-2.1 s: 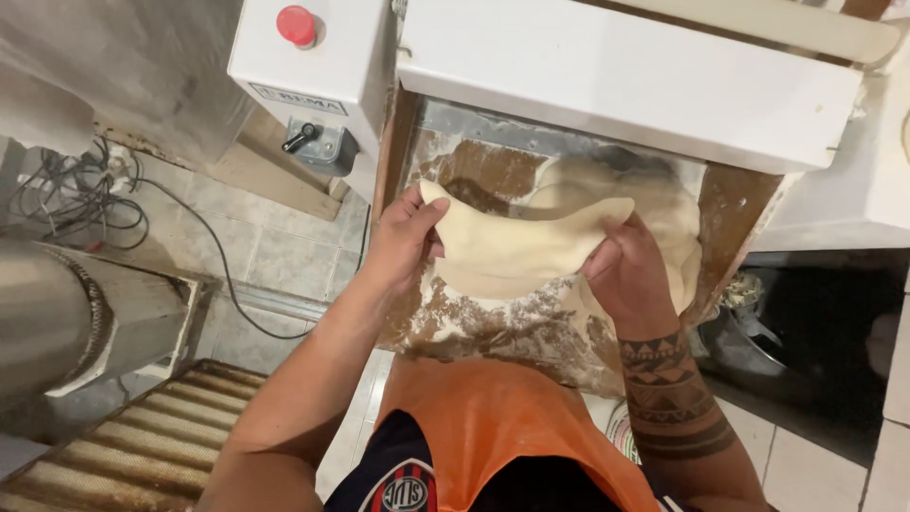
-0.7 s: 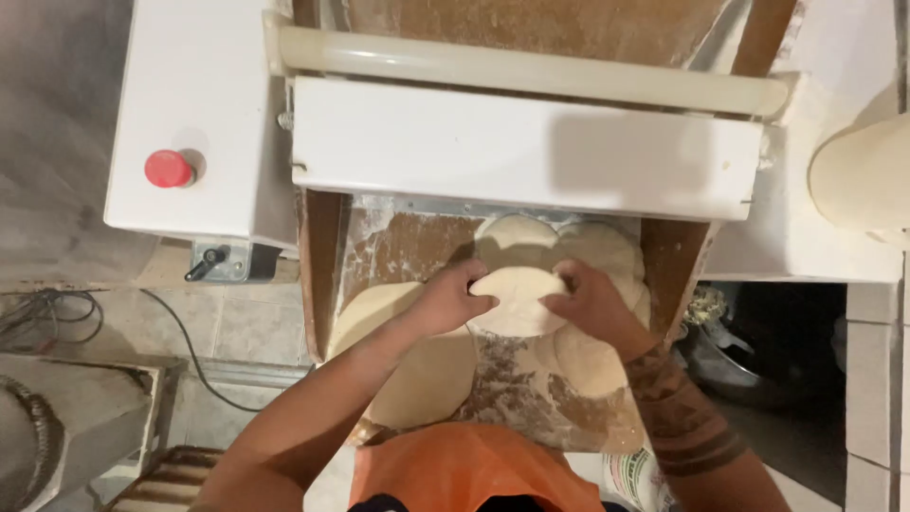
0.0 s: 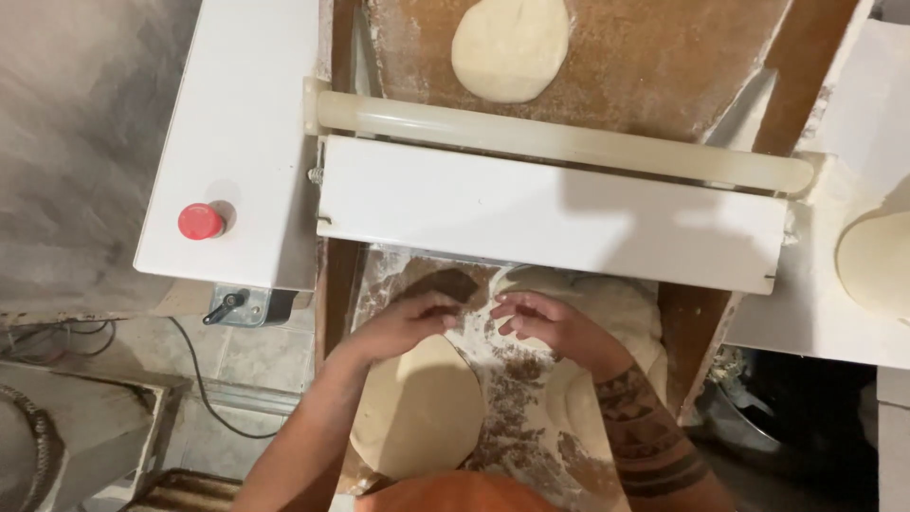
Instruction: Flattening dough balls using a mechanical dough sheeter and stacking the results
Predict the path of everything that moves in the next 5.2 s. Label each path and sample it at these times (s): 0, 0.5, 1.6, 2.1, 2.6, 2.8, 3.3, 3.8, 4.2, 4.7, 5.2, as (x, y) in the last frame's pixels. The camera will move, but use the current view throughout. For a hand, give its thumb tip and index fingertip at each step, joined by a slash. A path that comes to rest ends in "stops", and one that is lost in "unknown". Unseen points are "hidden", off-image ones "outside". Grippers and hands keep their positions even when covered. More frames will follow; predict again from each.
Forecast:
round dough piece: (510, 46) hidden (466, 341) (491, 394) (588, 17) outside outside (535, 16) (533, 36) (533, 86) (507, 230)
left hand: (457, 315)/(461, 308) (440, 234)/(440, 235) (427, 365)/(417, 353) (435, 374)/(438, 360) (437, 49)/(480, 44) (513, 48)/outside (460, 78)/(506, 25) (436, 80)/(492, 54) (462, 86)/(479, 77) (492, 259)/(504, 263) (497, 256)/(495, 243)
right hand: (513, 319)/(500, 299) (529, 247)/(520, 242) (516, 363)/(518, 366) (575, 364)/(556, 355) outside (584, 31)/outside (569, 78)/(575, 23) (567, 69)/(576, 5) (563, 98)/(568, 40) (572, 254)/(544, 240) (540, 237)/(536, 221)

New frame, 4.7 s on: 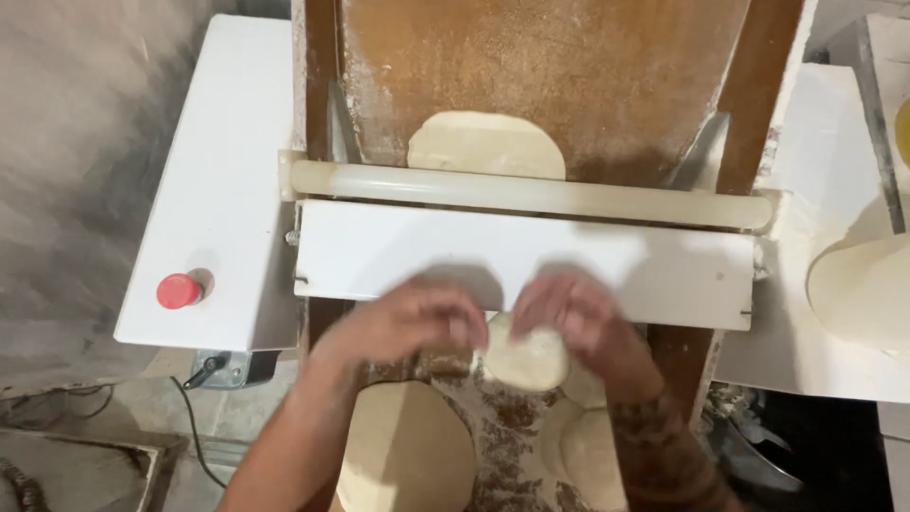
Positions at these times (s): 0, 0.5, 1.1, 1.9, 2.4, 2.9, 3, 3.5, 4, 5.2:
round dough piece: (486, 151) (483, 279) (482, 356) (409, 457) stops
round dough piece: (523, 354) (523, 354) (523, 354) (523, 354) (517, 340) (514, 363) (525, 302) (480, 116) hidden (477, 369)
left hand: (460, 314)/(472, 317) (477, 304)/(476, 290) (403, 361)/(408, 367) outside (404, 443)/(410, 427) (414, 421)/(419, 411) (417, 412)/(421, 406) (423, 389)/(429, 381) (439, 289)/(436, 289) (445, 391)/(440, 408)
right hand: (541, 303)/(514, 290) (522, 281)/(518, 264) (569, 365)/(555, 368) (497, 503)/(499, 501) (524, 329)/(542, 302) (525, 350)/(524, 328) (542, 273)/(547, 251) (491, 361)/(469, 338) (545, 281)/(533, 279) (556, 398)/(545, 392)

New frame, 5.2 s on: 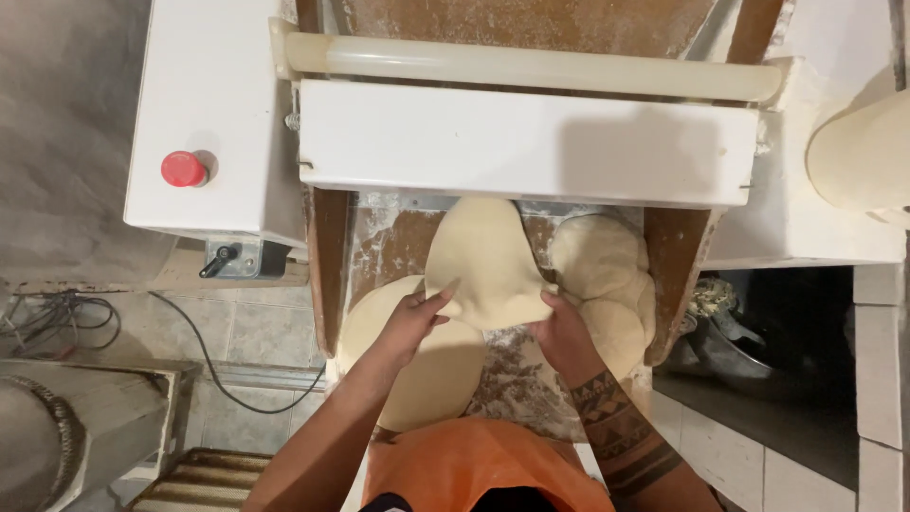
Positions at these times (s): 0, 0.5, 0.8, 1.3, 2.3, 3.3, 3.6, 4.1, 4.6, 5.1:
round dough piece: (486, 266) (612, 90) outside outside (490, 219) (435, 354) (416, 350) stops
round dough piece: (611, 336) (611, 336) (611, 336) (611, 336) (611, 336) (611, 336) (611, 336) (589, 343) (591, 43) (492, 34)
left hand: (457, 283)/(452, 302) (424, 120)/(505, 91) outside (477, 33)/outside (454, 197)/(443, 207) (360, 379)/(363, 365) (348, 421)/(346, 418) (414, 364)/(414, 355) (426, 337)/(427, 328) (426, 298)/(427, 293)
right hand: (559, 300)/(548, 296) (836, 7)/outside outside (545, 22)/outside (532, 208)/(526, 209) (525, 377)/(527, 368) (546, 393)/(560, 372) (587, 352)/(604, 322) (666, 38)/outside (511, 240)/(495, 235)

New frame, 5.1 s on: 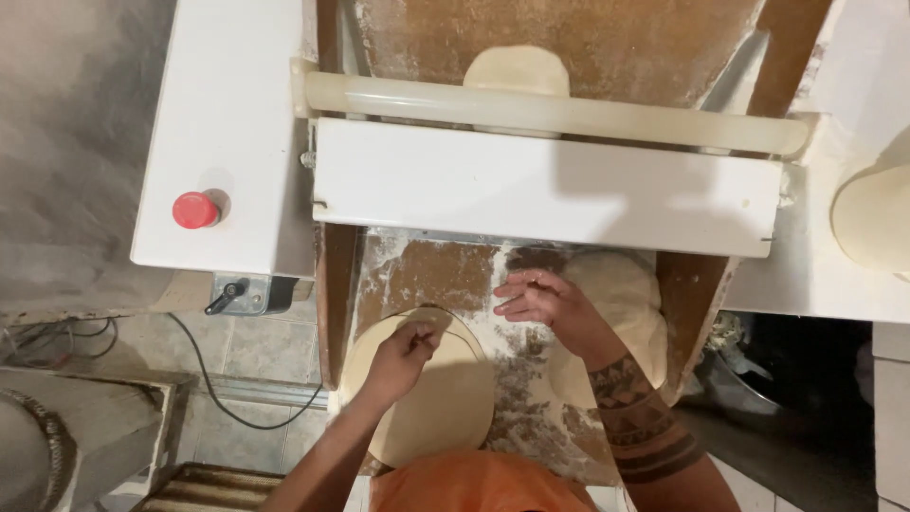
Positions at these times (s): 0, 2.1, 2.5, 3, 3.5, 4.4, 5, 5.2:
round dough piece: (516, 80) outside outside (520, 67) (516, 200) (510, 369) (428, 395) (428, 395)
left hand: (437, 334)/(437, 327) outside (475, 55)/outside (502, 243)/(514, 246) (473, 227)/(472, 234) (408, 348)/(412, 336) (333, 463)/(337, 463) (343, 450)/(348, 453)
right hand: (528, 284)/(510, 277) outside (577, 67)/(574, 5) (610, 220)/(570, 216) (554, 220)/(546, 219) (621, 340)/(591, 338) (520, 444)/(525, 429) (590, 368)/(598, 357)

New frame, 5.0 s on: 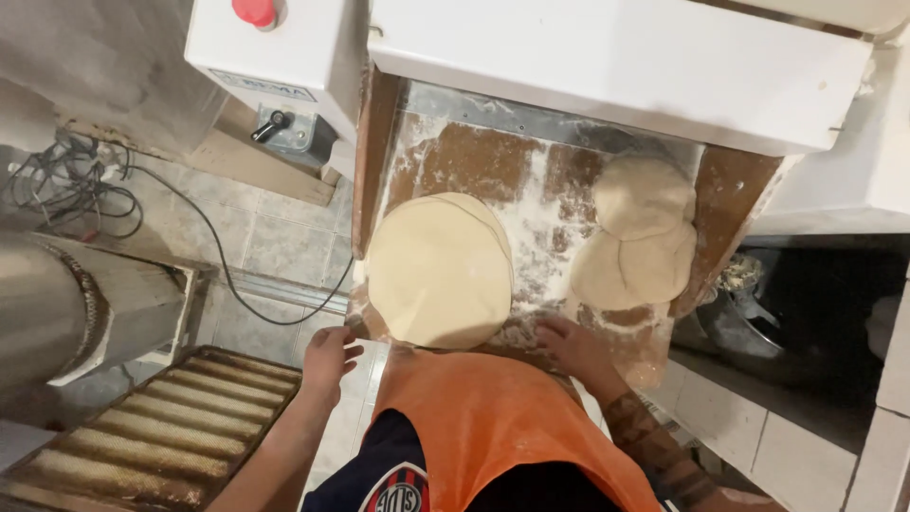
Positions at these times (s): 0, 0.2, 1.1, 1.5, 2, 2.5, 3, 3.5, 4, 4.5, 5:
round dough piece: (643, 196) (643, 196) (603, 159) outside outside outside (556, 136) (603, 147) outside outside outside
left hand: (348, 322)/(351, 325) (358, 311)/(363, 317) (556, 200)/(543, 161) outside (501, 130)/(496, 131) (516, 111)/(498, 113) (520, 166)/(516, 173) (532, 158)/(543, 150) outside outside (502, 111)/(504, 106)
right hand: (532, 320)/(536, 314) (611, 260)/(619, 253) (639, 141)/(653, 104) outside (602, 157)/(587, 151) (568, 138)/(558, 137) (586, 190)/(587, 191) (685, 176)/(672, 178) outside outside (610, 143)/(591, 137)

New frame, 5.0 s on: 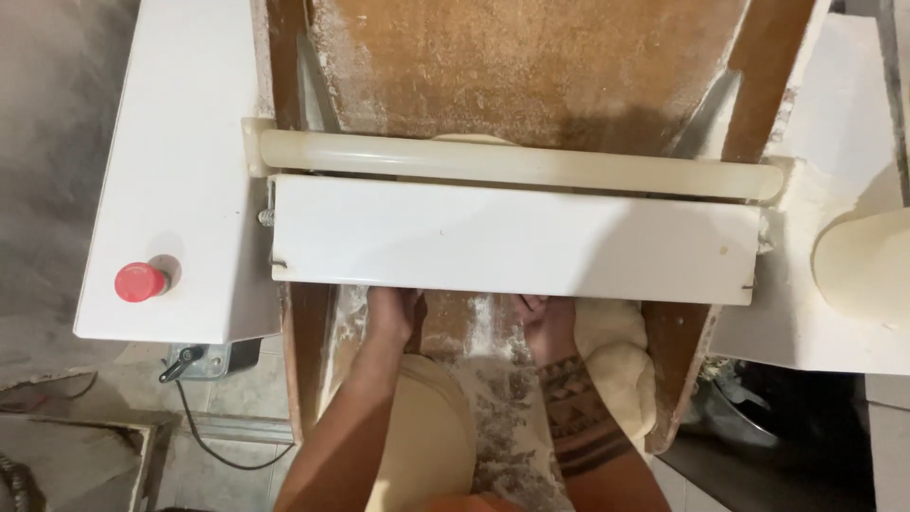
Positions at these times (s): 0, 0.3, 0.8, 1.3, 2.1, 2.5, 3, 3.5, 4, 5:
round dough piece: (473, 139) (486, 288) (482, 356) (458, 475) (390, 468) (405, 458) stops
round dough piece: (620, 384) (620, 384) (620, 384) (620, 384) (620, 384) (611, 388) (618, 405) (579, 252) (501, 114) (484, 309)
left hand: (437, 286)/(441, 272) (441, 268)/(437, 258) (426, 389)/(427, 367) (384, 434)/(388, 407) outside/(337, 495) (357, 500)/(355, 480) (436, 469)/(436, 441) (543, 305)/(508, 231) (469, 358)/(477, 335) (456, 310)/(447, 307)
right hand: (553, 285)/(535, 276) (521, 288)/(544, 262) (536, 319)/(539, 321) (538, 424)/(536, 410) outside (618, 386)/(615, 351) (621, 418)/(612, 378) (642, 258)/(649, 174) (558, 327)/(537, 296) (524, 305)/(529, 305)

